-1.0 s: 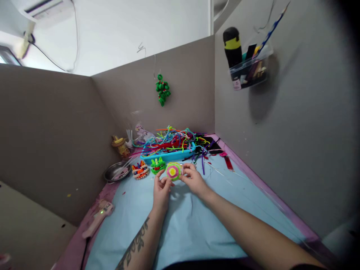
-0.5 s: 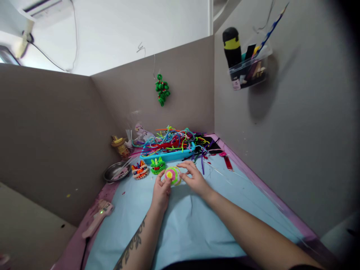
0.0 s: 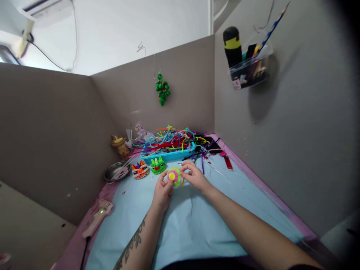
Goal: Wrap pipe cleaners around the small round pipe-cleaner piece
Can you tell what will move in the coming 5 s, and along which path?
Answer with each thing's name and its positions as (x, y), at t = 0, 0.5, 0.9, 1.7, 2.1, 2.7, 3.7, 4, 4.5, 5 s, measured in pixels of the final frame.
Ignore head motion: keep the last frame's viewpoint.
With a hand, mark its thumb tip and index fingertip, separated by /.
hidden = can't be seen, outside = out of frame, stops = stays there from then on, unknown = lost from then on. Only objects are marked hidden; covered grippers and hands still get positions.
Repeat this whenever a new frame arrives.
left hand: (173, 179)/(169, 173) (175, 182)/(170, 172) (176, 181)/(173, 173) (176, 182)/(173, 174) (174, 181)/(170, 172) (174, 181)/(171, 174) (174, 181)/(161, 169) (164, 178)/(161, 173) (167, 178)/(166, 180) (162, 173)/(170, 178)
right hand: (181, 173)/(181, 173) (183, 168)/(184, 173) (180, 173)/(181, 175) (179, 177)/(178, 177) (180, 178)/(178, 178) (177, 175)/(179, 179) (178, 175)/(178, 176) (180, 174)/(179, 174) (180, 175)/(181, 177) (178, 182)/(182, 183)

